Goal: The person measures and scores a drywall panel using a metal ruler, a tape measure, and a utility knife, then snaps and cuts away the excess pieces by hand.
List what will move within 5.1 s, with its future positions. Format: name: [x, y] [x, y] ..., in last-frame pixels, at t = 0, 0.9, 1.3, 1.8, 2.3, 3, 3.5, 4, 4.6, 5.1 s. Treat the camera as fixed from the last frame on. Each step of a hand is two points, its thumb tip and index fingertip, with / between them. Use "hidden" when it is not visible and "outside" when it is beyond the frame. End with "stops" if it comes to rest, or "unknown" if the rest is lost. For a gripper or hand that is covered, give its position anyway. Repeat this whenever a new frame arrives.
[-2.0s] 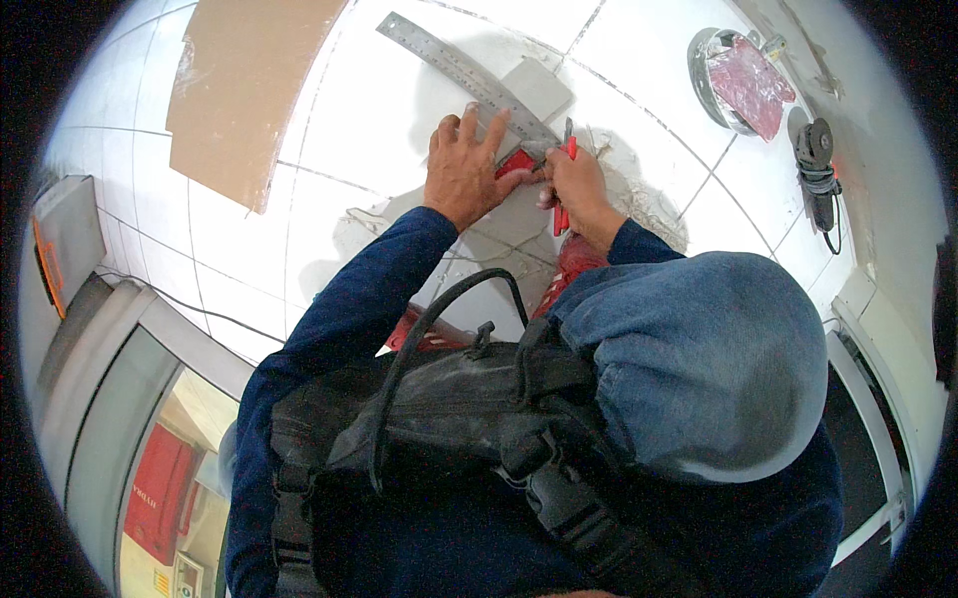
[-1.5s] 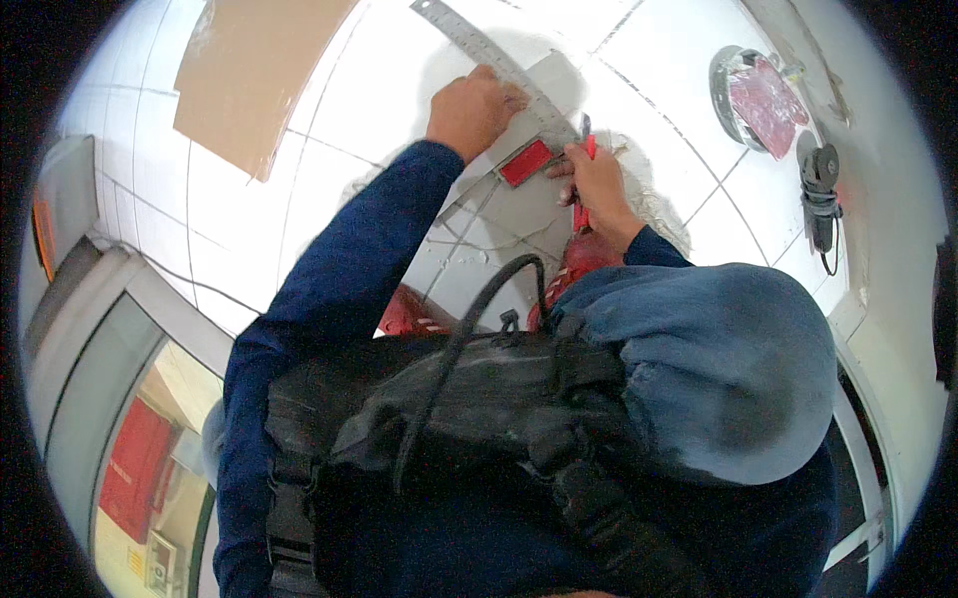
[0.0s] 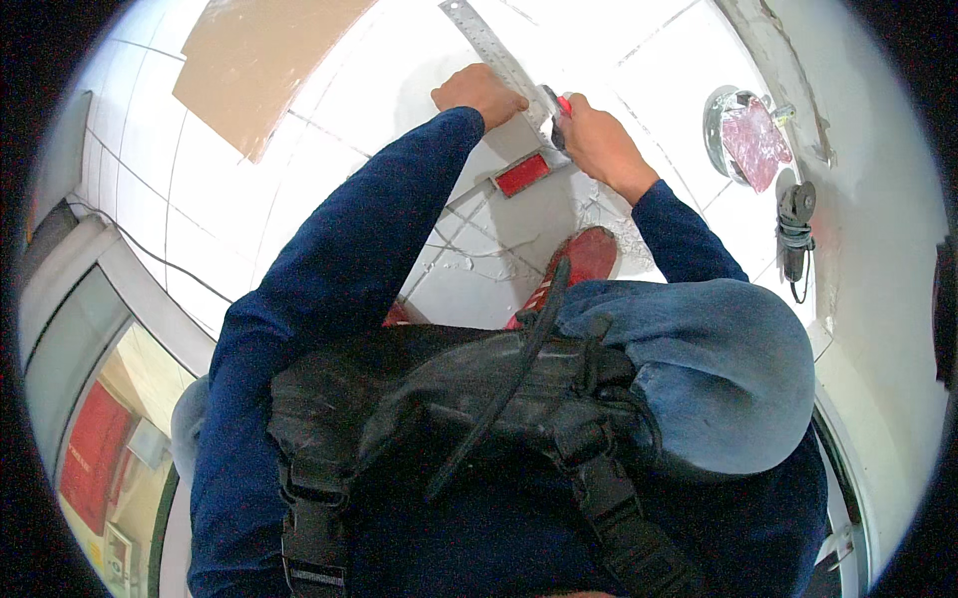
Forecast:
metal try square with red handle: [512, 75] [515, 75] [520, 62] [509, 69] [511, 73] [526, 75] [520, 65] [605, 92] [668, 70] [672, 91]
red utility knife: [563, 114] [562, 118] [606, 173] [569, 110] [555, 110] [583, 148] [626, 169] [647, 190] [664, 119] [582, 90]
narrow drywall strip: [486, 147] [491, 151] [505, 143] [495, 141] [494, 145] [510, 151] [500, 153] [496, 145] [484, 140] [466, 146]
left hand: [522, 105]/[490, 93] [526, 104]/[497, 93] [541, 101]/[513, 89] [526, 99]/[495, 91] [528, 103]/[499, 95] [543, 112]/[513, 99] [538, 108]/[510, 92] [484, 185]/[493, 126] [470, 152]/[468, 165] [451, 149]/[454, 159]
right hand: [560, 118]/[575, 112] [564, 128]/[575, 122] [607, 184]/[614, 176] [563, 118]/[580, 113] [554, 118]/[568, 115] [583, 154]/[591, 154] [609, 175]/[618, 179] [646, 150]/[645, 168] [660, 100]/[647, 91] [569, 75]/[561, 77]

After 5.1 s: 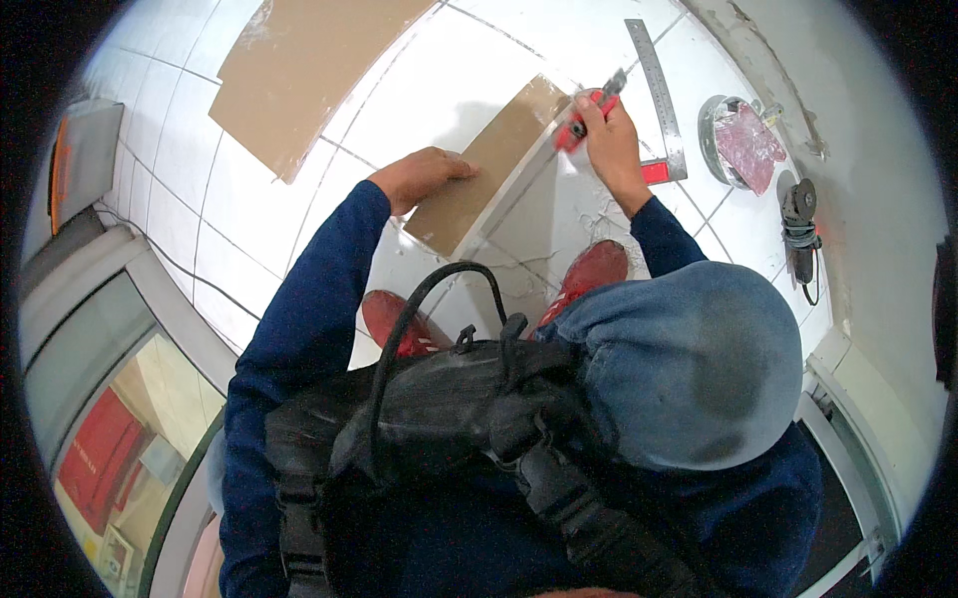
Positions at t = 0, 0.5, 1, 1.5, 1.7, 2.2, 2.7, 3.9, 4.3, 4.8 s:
red utility knife: [590, 114] [554, 131] [550, 110] [535, 107] [572, 138] [601, 149] [587, 116] [633, 141] [573, 126] [586, 108]
narrow drywall strip: [488, 167] [480, 161] [483, 157] [481, 162] [492, 160] [463, 163] [476, 155] [503, 130] [528, 137] [524, 64]
left hand: [475, 169]/[478, 181] [497, 130]/[475, 139] [525, 121]/[492, 118] [501, 114]/[487, 117] [510, 107]/[491, 110] [479, 134]/[464, 142] [473, 148]/[467, 141] [476, 138]/[505, 115] [481, 158]/[483, 135] [360, 113]/[363, 106]
right hand: [577, 100]/[571, 103] [554, 143]/[562, 135] [552, 121]/[560, 112] [548, 125]/[548, 117] [576, 152]/[584, 146] [589, 157]/[597, 154] [553, 114]/[563, 120] [617, 126]/[611, 127] [561, 137]/[567, 115] [564, 134]/[588, 82]

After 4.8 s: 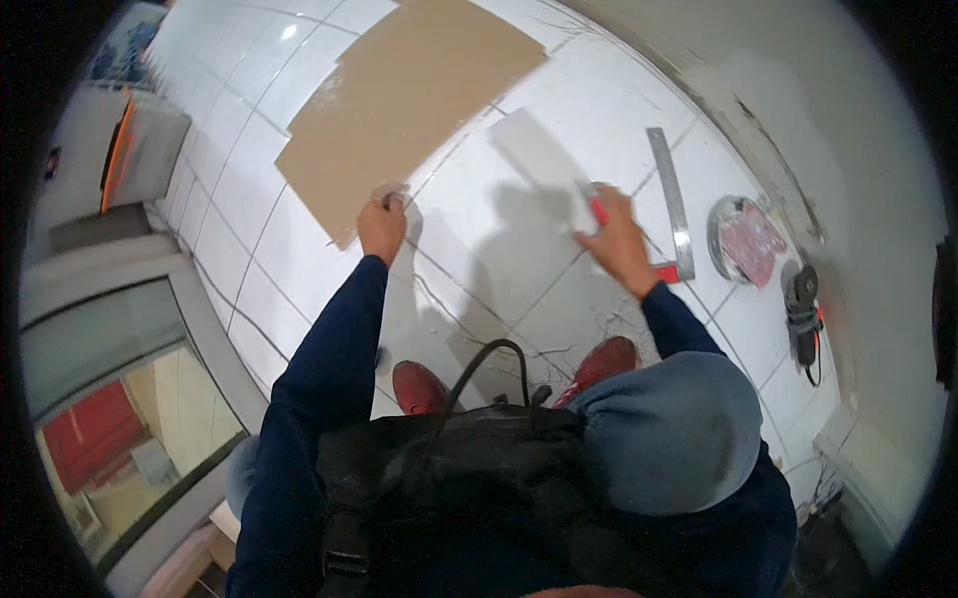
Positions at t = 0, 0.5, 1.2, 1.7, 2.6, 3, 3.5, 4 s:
red utility knife: [597, 209] [689, 191] [692, 233] [661, 251] [567, 251] [581, 253] [616, 159] hidden
narrow drywall strip: [545, 167] [643, 117] stops
large drywall panel: [401, 108] [396, 101] [429, 103] [449, 107] [465, 135] [462, 122] [447, 107] [362, 9]
left hand: [401, 199]/[404, 192] [351, 228]/[347, 226] [390, 219]/[385, 232] [359, 176]/[329, 163] [387, 206]/[375, 221] [370, 193]/[380, 199] [316, 147]/[325, 166] unknown
right hand: [577, 233]/[599, 184] [671, 195]/[683, 184] [671, 237]/[682, 228] [646, 250]/[642, 239] [550, 240]/[546, 228] [568, 263]/[568, 259] [592, 159]/[609, 115] [424, 95]/[423, 43]

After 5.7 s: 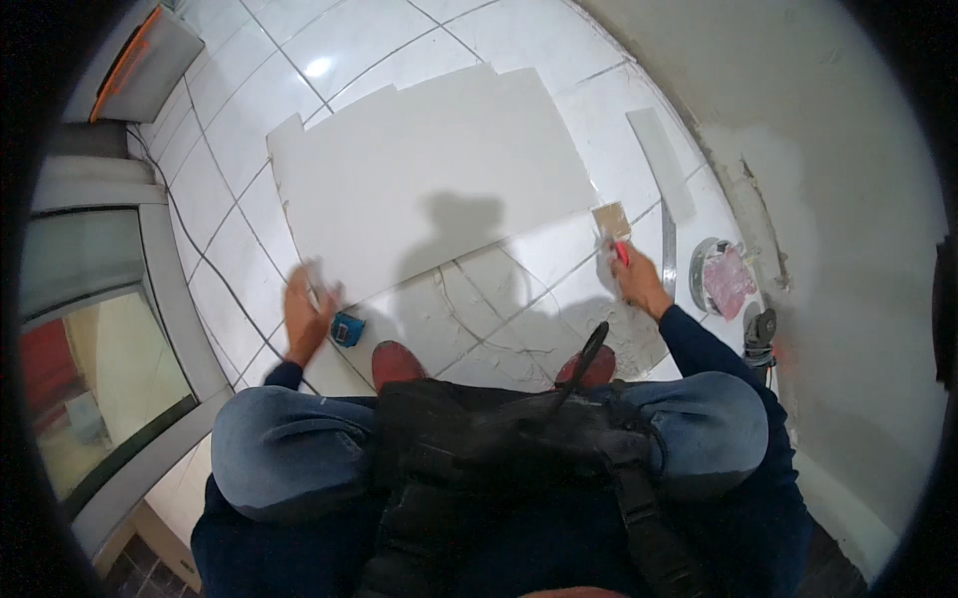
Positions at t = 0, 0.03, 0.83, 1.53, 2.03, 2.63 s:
red utility knife: [621, 251] [618, 244] [522, 242] [516, 268] [624, 196] [620, 257]
blue tape measure: [347, 327] [347, 327] [436, 277] [462, 282] [370, 273] [355, 172]
left hand: [331, 292]/[311, 262] [342, 309]/[323, 277] [455, 290]/[437, 278] [472, 318]/[456, 276] [384, 275]/[378, 272] [363, 171]/[360, 176]
right hand: [614, 263]/[612, 251] [613, 256]/[611, 241] [503, 251]/[489, 248] [488, 284]/[486, 282] [606, 165]/[606, 179] [609, 243]/[600, 241]

